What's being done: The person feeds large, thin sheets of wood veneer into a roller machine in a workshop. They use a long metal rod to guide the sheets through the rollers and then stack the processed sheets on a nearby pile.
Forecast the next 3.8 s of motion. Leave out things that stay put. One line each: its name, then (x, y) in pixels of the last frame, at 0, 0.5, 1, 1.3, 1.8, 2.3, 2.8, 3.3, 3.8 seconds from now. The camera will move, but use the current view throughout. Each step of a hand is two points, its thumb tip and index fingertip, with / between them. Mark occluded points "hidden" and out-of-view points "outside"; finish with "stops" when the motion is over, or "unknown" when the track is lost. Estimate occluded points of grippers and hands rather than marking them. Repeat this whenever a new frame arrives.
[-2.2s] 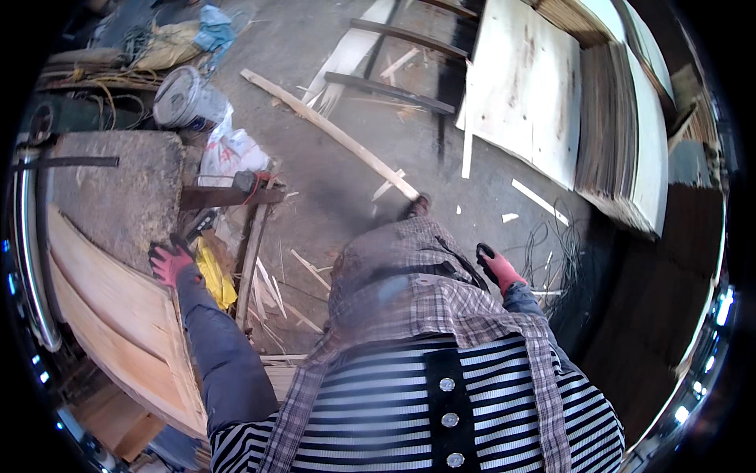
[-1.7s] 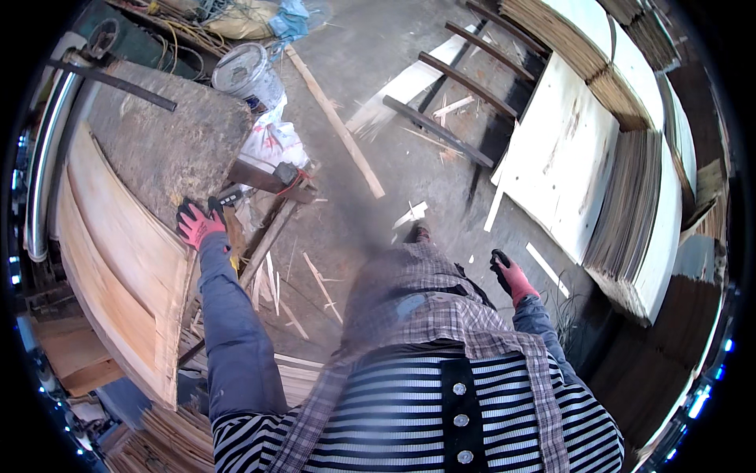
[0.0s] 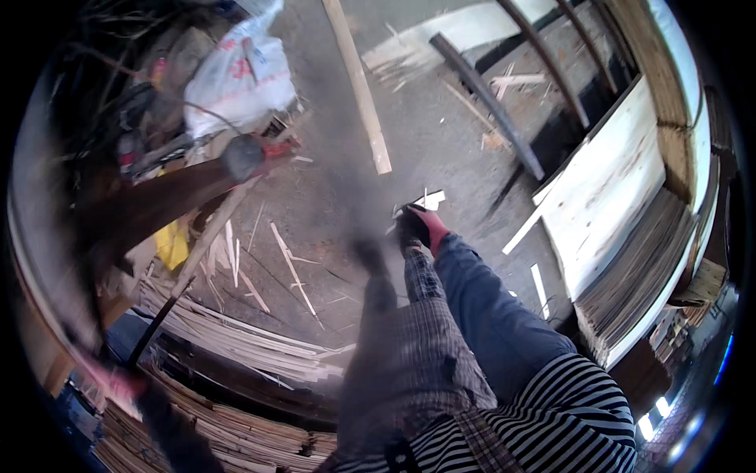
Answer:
long thin wood strip: (354, 65) (362, 104) (385, 64) (489, 113) hidden hidden hidden hidden outside
right hand: (408, 206)/(402, 204) (385, 161)/(384, 162) (449, 195)/(448, 198) (572, 280)/(572, 281) unknown

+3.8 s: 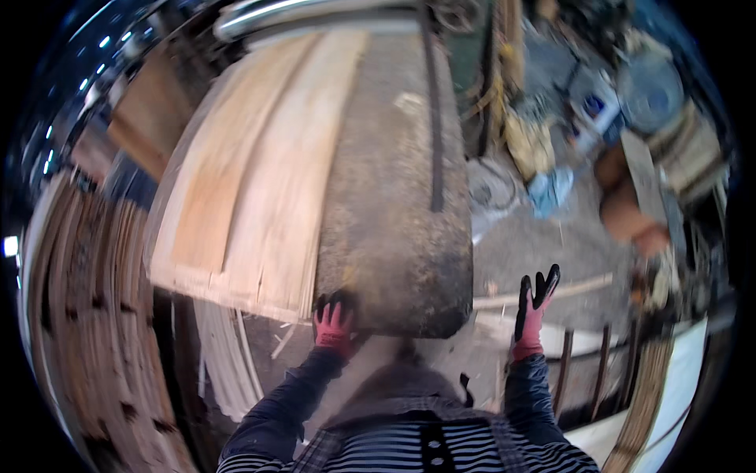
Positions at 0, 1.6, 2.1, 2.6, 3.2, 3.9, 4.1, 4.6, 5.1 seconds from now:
narrow tan veneer sheet: (230, 148) (239, 143) (245, 148) (234, 162) (265, 98) hidden hidden hidden hidden
wide pale veneer sheet: (295, 166) (295, 166) (295, 166) (295, 166) (295, 166) (178, 203) (156, 205) (181, 152) (205, 95)
left hand: (364, 338)/(349, 309) (182, 232)/(199, 237) (193, 241)/(206, 246) (185, 263)/(199, 269) (180, 219)/(191, 214) (148, 253)/(146, 238) (108, 236)/(114, 225) (165, 279)/(168, 271) (148, 270)/(153, 267)
right hand: (524, 283)/(551, 269) (233, 244)/(239, 242) (239, 247)/(246, 244) (233, 279)/(244, 272) (253, 169)/(269, 161) (190, 295)/(191, 266) (188, 285)/(182, 260) (197, 246)/(195, 224) (196, 231)/(199, 207)

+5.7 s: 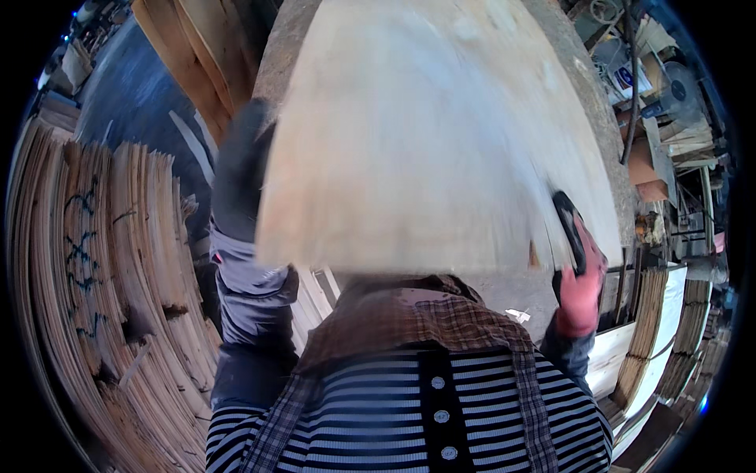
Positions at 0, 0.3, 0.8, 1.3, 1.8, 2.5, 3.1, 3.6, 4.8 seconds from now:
wide pale veneer sheet with dark end knots: (425, 130) (451, 72) outside outside outside hidden hidden hidden hidden
pale veneer sheet with notched edge: hidden (406, 249) (406, 249) (477, 80) (468, 61) outside outside hidden hidden
pale veneer sheet with small knots: hidden hidden hidden hidden hidden (447, 106) (481, 99) (461, 17) outside
pale streaked veneer sheet: hidden hidden hidden hidden hidden hidden (352, 110) (352, 110) (420, 112)
left hand: (294, 155)/(309, 109) (363, 249)/(331, 222) (328, 224)/(319, 216) (387, 176)/(384, 149) (351, 225)/(319, 199) (351, 223)/(316, 199) (455, 248)/(453, 205) (342, 234)/(308, 218) (420, 335)/(414, 228)
right hand: (564, 260)/(569, 214) (515, 224)/(516, 181) (462, 92)/(474, 65) (473, 259)/(485, 219) (508, 256)/(519, 213) (467, 112)/(479, 85) (490, 283)/(506, 248) (462, 179)/(462, 140) (490, 297)/(510, 256)

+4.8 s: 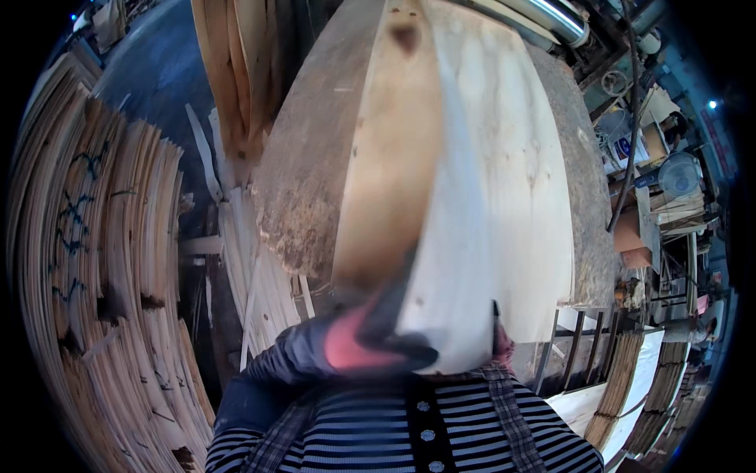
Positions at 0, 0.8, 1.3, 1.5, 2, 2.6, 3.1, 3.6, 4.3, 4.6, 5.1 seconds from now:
pale streaked veneer sheet: (490, 183) (553, 41) (518, 1) (518, 1) hidden hidden hidden hidden hidden hidden hidden
pale veneer sheet with corner split: (390, 166) (390, 166) (521, 147) (539, 140) (512, 67) (490, 4) (490, 4) hidden hidden hidden hidden
pale veneer sheet with many brown knots: hidden hidden (396, 134) (396, 134) (396, 134) (468, 141) (470, 177) (451, 112) (474, 58) (496, 27) (496, 27)
left hand: (415, 360)/(424, 265) (353, 266)/(321, 240) (459, 241)/(459, 214) (432, 296)/(440, 248) (346, 265)/(327, 245) (354, 257)/(336, 227) (367, 301)/(363, 227) (287, 235)/(279, 224) (287, 294)/(281, 279) (381, 286)/(376, 269) (563, 273)/(565, 252)
right hand: (470, 341)/(492, 305) (464, 172)/(482, 149) (463, 302)/(480, 273) (483, 336)/(501, 307) (460, 228)/(464, 196) (440, 283)/(454, 240) (463, 337)/(482, 308) (433, 247)/(430, 217) (445, 156)/(460, 124) (483, 311)/(494, 284) (585, 343)/(597, 327)

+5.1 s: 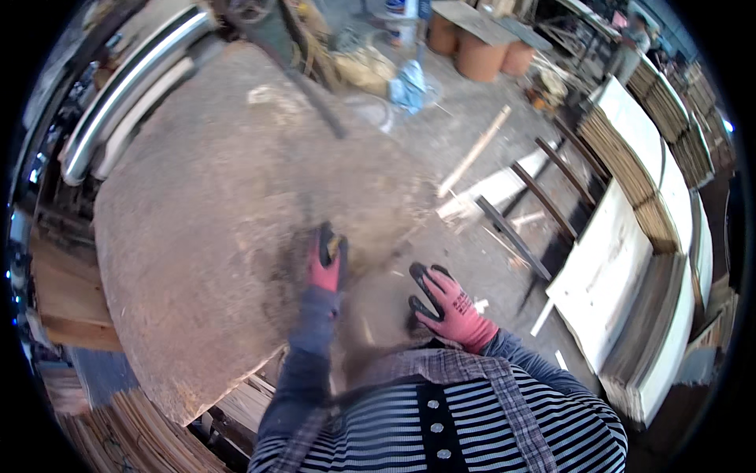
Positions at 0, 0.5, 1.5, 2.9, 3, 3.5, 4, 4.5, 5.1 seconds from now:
long dark metal rod: (289, 71) (286, 54) outside (189, 4) (189, 1) outside outside outside (183, 11)
left hand: (335, 252)/(314, 233) (345, 146)/(319, 144) (386, 152)/(385, 157) (313, 134)/(322, 138) (298, 120)/(307, 126) (267, 70)/(282, 83) (272, 86)/(284, 98) (270, 83)/(282, 92) (296, 143)/(298, 147)
right hand: (419, 314)/(423, 278) (507, 159)/(508, 131) outside/(231, 10) (174, 4)/(168, 15) (172, 2)/(166, 11) outside/(160, 11) (167, 1)/(163, 9) (169, 1)/(166, 10) outside/(173, 9)

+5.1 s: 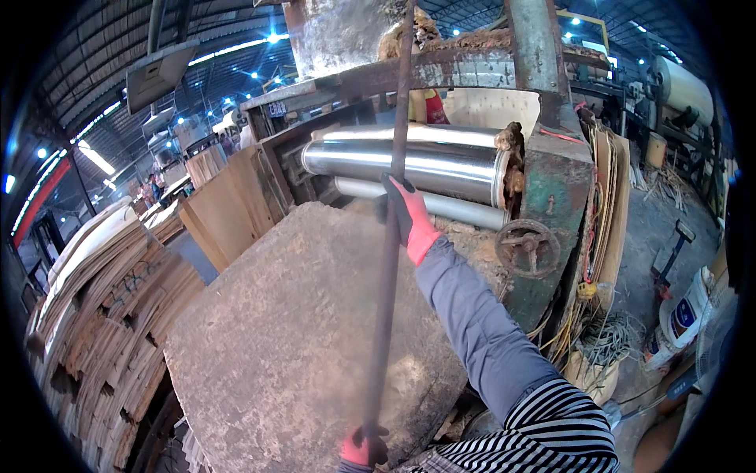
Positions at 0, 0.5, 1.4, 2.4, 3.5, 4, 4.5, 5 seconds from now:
long dark metal rod: (395, 201) (384, 239) (408, 295) (376, 367) (376, 367) (376, 367) hidden hidden
bundle of pale veneer sheets: hidden hidden hidden hidden (59, 343) (75, 320) (76, 322) (75, 313)
left hand: (367, 431)/(370, 431) (377, 450)/(359, 436) outside unknown
right hand: (390, 174)/(387, 183) (380, 215)/(379, 223) (379, 225)/(373, 239) outside (174, 427)/(172, 411) (152, 415)/(162, 411) (160, 410)/(169, 405) (88, 315)/(93, 316)

